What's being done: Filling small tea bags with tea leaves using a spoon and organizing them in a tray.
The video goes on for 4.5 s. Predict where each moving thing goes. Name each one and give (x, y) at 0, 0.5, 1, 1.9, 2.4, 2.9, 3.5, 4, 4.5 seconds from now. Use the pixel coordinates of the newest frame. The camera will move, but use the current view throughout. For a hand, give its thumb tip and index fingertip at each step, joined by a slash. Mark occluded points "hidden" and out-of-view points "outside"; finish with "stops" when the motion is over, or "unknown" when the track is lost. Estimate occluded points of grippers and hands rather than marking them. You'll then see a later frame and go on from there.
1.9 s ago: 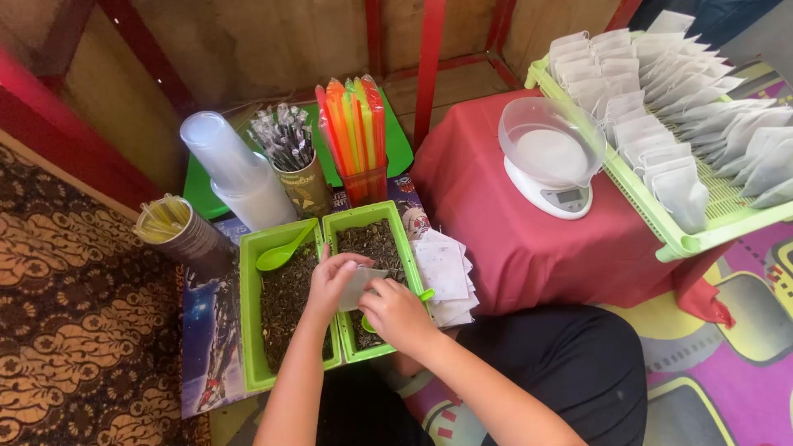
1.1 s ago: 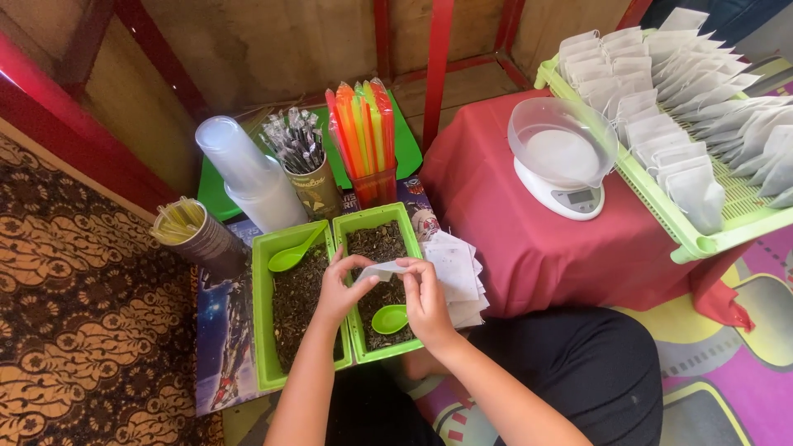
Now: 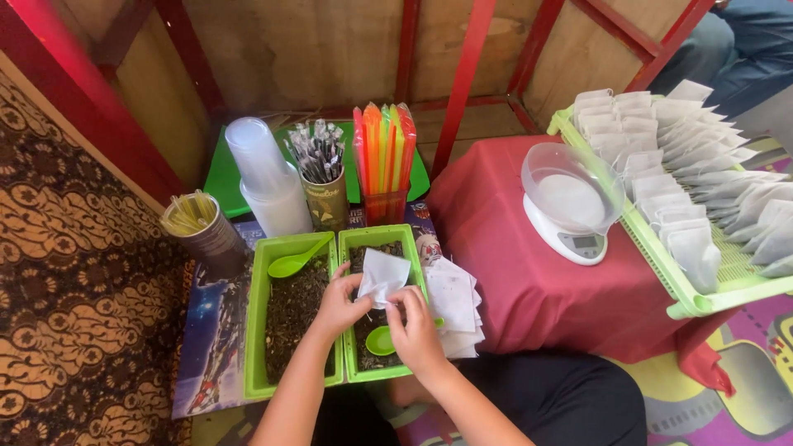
white tea bag: (383, 276) (376, 262) (384, 263) (386, 269) (376, 284) (392, 286) (385, 293) (374, 289) (370, 297)
left hand: (371, 297)/(374, 300) (381, 293)/(376, 304) (370, 289)/(365, 266) (379, 290)/(381, 288) (388, 298)/(373, 303) (371, 282)/(374, 298) (382, 306)/(367, 247) (391, 303)/(377, 263) (386, 311)/(378, 279)
right hand: (390, 305)/(389, 304) (392, 304)/(390, 283) (395, 305)/(392, 290) (389, 308)/(387, 306) (397, 307)/(394, 312) (397, 308)/(388, 299) (415, 288)/(405, 297) (383, 291)/(378, 288) (380, 304)/(377, 291)

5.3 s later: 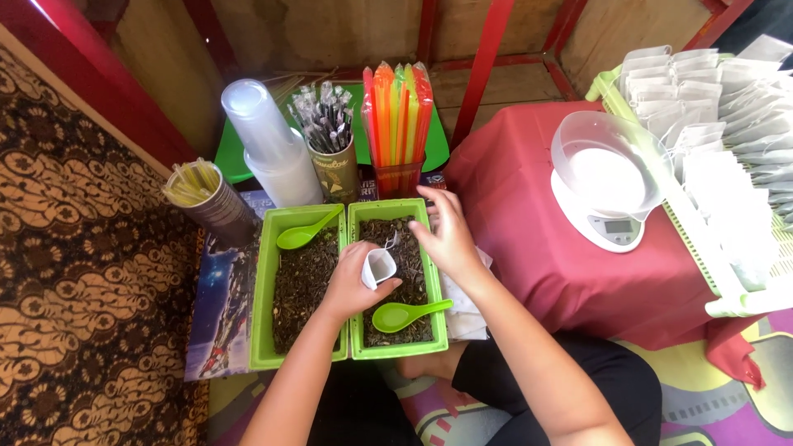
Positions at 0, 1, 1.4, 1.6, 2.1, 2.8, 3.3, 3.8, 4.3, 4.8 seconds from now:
white tea bag: (378, 266) (362, 252) (364, 254) stops
green plastic spoon: (406, 315) (408, 311) (420, 279) (420, 264) (407, 287) (422, 280) (404, 246) (410, 259) (413, 304) (411, 305)
left hand: (394, 283)/(383, 257) (388, 267)/(368, 245) (388, 269)/(366, 246) (389, 269)/(369, 244) (387, 269)/(368, 243) stops
right hand: (413, 225)/(420, 188) (422, 312)/(421, 303) (435, 282)/(427, 277) (424, 282)/(420, 272) (415, 292)/(410, 287) (456, 273)/(442, 270) (429, 246)/(419, 240) (427, 290)/(417, 280) (426, 319)/(421, 311) (430, 307)/(421, 299)

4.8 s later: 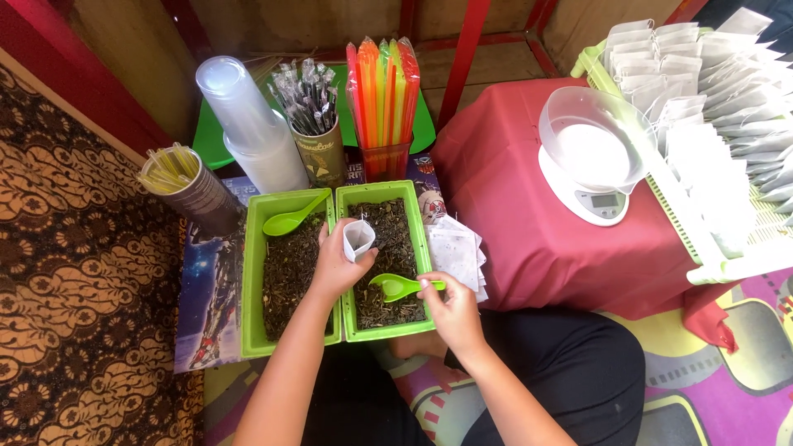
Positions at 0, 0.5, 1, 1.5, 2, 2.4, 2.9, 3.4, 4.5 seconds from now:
green plastic spoon: (404, 286) (410, 284) (412, 234) (398, 243) (406, 281) (388, 276) (393, 289) (412, 280) (386, 227)
right hand: (423, 287)/(414, 280) (441, 276)/(430, 271) (444, 241)/(437, 230) (418, 272)/(413, 262) (424, 293)/(418, 288) (400, 291)/(394, 285) (407, 297)/(400, 291) (439, 280)/(432, 271) (400, 251)/(392, 238)

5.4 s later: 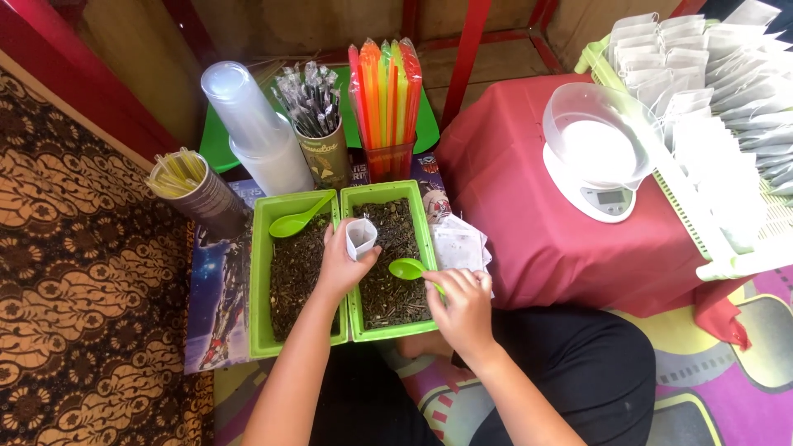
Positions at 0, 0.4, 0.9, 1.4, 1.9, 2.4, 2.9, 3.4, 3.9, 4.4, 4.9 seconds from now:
green plastic spoon: (415, 270) (408, 287) (418, 291) (419, 301) (424, 291) (420, 257) (384, 220) (419, 266) (403, 304) stops
right hand: (430, 284)/(422, 278) (427, 302)/(418, 299) (432, 308)/(427, 304) (442, 296)/(431, 295) (461, 281)/(445, 277) (463, 253)/(449, 247) (407, 241)/(395, 229) (454, 283)/(442, 275) (427, 309)/(418, 306) (433, 301)/(422, 298) (424, 298)/(416, 295)

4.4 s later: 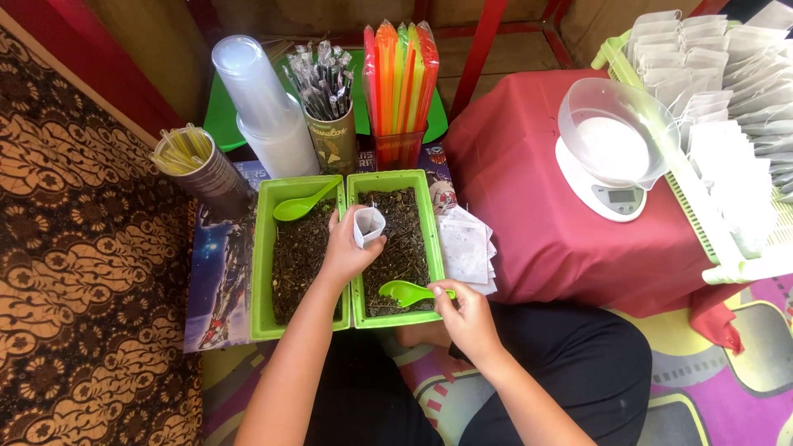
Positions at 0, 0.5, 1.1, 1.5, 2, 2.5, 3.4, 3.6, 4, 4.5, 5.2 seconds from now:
green plastic spoon: (413, 292) (409, 293) (419, 283) (431, 239) (394, 211) (395, 210) (391, 285) (401, 285) (389, 293) (386, 275) (402, 285)
right hand: (437, 292)/(427, 289) (429, 288)/(421, 285) (450, 267)/(440, 264) (474, 225)/(460, 224) (406, 199)/(402, 201) (411, 245)/(403, 233) (412, 295)/(404, 291) (410, 293)/(411, 293) (400, 306)/(400, 304) (398, 291)/(392, 283) (430, 275)/(421, 272)

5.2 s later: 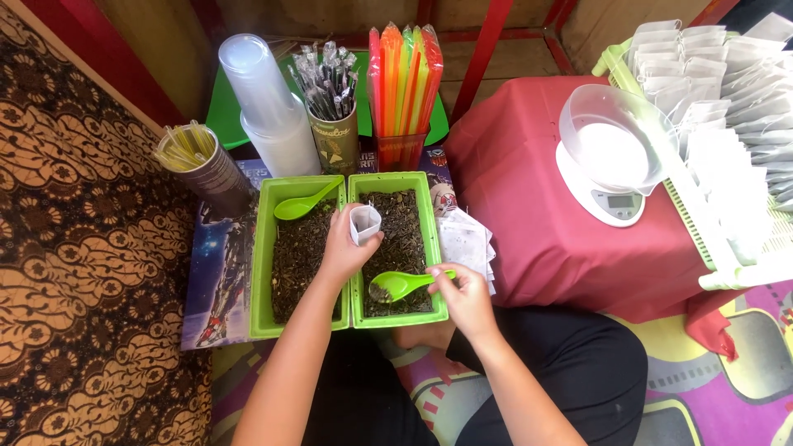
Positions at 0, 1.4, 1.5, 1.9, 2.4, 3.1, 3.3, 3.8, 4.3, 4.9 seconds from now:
white tea bag: (364, 223) (361, 227) (356, 221) (351, 230) (389, 228) (381, 228) (387, 227) (386, 227) (385, 228) (381, 230)
green plastic spoon: (406, 282) (405, 220) (415, 244) (405, 294) stops
left hand: (381, 236)/(368, 210) (381, 240)/(368, 212) (377, 237)/(363, 212) (359, 221)/(368, 207) (371, 221)/(365, 193) (388, 245)/(370, 203) (389, 246)/(373, 201) (385, 233)/(372, 207) (385, 235)/(374, 208) (389, 236)/(384, 214)
right hand: (435, 273)/(426, 269) (425, 254)/(420, 235) (444, 259)/(440, 249) (428, 271)/(440, 247) (385, 234)/(379, 226) (394, 227)/(388, 225) (405, 223)/(400, 221) (395, 229)/(394, 230) (387, 240)/(390, 222) (387, 241)/(381, 235)

